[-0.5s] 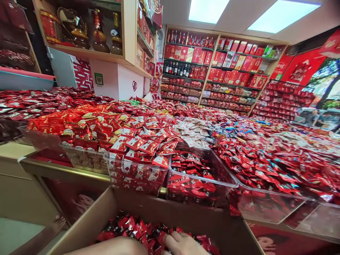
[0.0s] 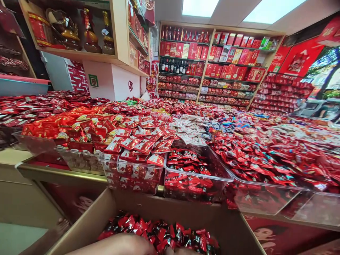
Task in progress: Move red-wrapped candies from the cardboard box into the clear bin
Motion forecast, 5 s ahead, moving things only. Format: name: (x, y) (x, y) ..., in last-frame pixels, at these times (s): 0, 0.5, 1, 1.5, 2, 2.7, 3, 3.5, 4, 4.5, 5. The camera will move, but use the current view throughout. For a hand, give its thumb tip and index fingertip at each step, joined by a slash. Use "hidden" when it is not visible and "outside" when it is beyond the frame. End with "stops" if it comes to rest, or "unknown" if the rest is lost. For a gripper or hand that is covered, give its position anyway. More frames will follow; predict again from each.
red and black wrapped candy: hidden (163, 241) (160, 242) (161, 240) (160, 238) (168, 214) (168, 218) (170, 229) (170, 233) hidden hidden
left hand: outside outside/(176, 240) outside/(170, 239) outside/(170, 240) outside/(170, 247) (169, 226)/(174, 217) (169, 227)/(173, 224) (170, 251)/(174, 249) outside/(172, 253) outside/(172, 247) outside/(172, 248)

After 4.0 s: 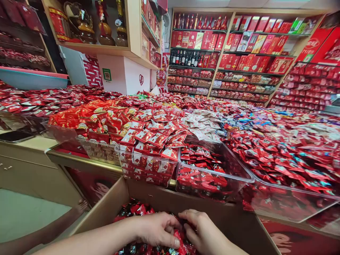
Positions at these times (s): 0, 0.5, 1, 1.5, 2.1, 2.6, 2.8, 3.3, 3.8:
red and black wrapped candy: (177, 244) (176, 246) (175, 244) (174, 241) (172, 241) (172, 245) (177, 239) (183, 224) (187, 211)
left hand: (180, 247)/(183, 242) (180, 248)/(183, 237) (178, 249)/(183, 238) (175, 254)/(182, 240) outside/(181, 244) outside/(181, 248) (180, 243)/(184, 233) (187, 218)/(185, 204) (185, 222)/(186, 201)
right hand: (187, 226)/(176, 222) (222, 200)/(207, 192) (214, 146)/(214, 147) (212, 145)/(214, 146) (191, 142)/(192, 142) (191, 149)/(191, 149) (194, 146)/(194, 146) (184, 236)/(184, 225) (192, 213)/(193, 211)

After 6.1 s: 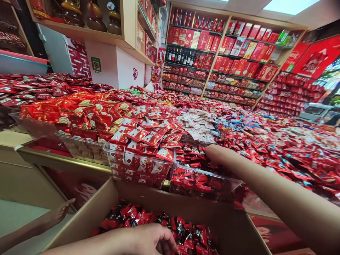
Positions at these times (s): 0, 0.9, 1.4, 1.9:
right hand: (214, 166)/(209, 160) (210, 157)/(207, 156) (213, 161)/(211, 161) (214, 170)/(210, 166)

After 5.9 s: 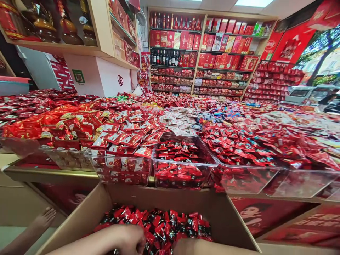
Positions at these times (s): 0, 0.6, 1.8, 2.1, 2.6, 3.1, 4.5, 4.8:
left hand: outside (162, 207)/(164, 213) (156, 204)/(160, 213) (158, 208)/(160, 217) (160, 216)/(161, 225) (159, 221)/(161, 229) outside outside/(148, 245)
right hand: outside (167, 209)/(170, 210) (191, 158)/(181, 154) (199, 158)/(195, 154) (197, 169)/(195, 165) (196, 165)/(194, 167) (177, 156)/(180, 155) (166, 216)/(166, 217)

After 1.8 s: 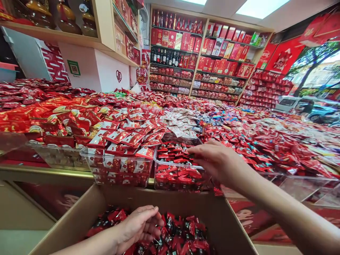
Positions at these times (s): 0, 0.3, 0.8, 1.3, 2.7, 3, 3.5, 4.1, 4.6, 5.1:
red and black wrapped candy: hidden hidden hidden hidden hidden hidden (161, 222) (165, 214) (169, 200) (164, 209)
red and black wrapped candy: hidden hidden hidden hidden hidden hidden hidden hidden (145, 224) (147, 230)
left hand: (157, 207)/(160, 217) (159, 212)/(159, 221) (160, 221)/(161, 230) (160, 226)/(160, 234) outside outside/(146, 251) (157, 235)/(161, 218) (162, 221)/(167, 213) (157, 202)/(161, 205) (161, 211)/(162, 204)
right hand: (198, 161)/(187, 156) (201, 160)/(197, 157) (199, 172)/(197, 167) (198, 167)/(196, 170) (179, 158)/(182, 157) (170, 221)/(169, 222) (171, 222)/(173, 230) (172, 207)/(171, 213) (180, 200)/(174, 197) (176, 218)/(171, 217)

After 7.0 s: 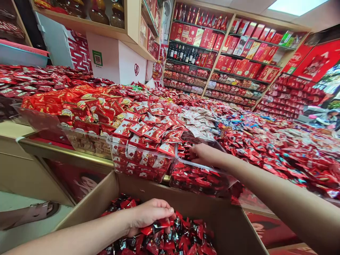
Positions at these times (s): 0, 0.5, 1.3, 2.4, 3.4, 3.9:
red and black wrapped candy: (157, 225) (158, 225) (178, 214) hidden hidden hidden
left hand: (175, 208)/(173, 218) (172, 211)/(174, 219) (177, 201)/(174, 199) (171, 198)/(176, 214) outside outside/(149, 253)
right hand: (194, 161)/(194, 161) (193, 167)/(192, 165) (182, 224)/(184, 226) (213, 158)/(213, 161) (202, 185)/(200, 186) outside

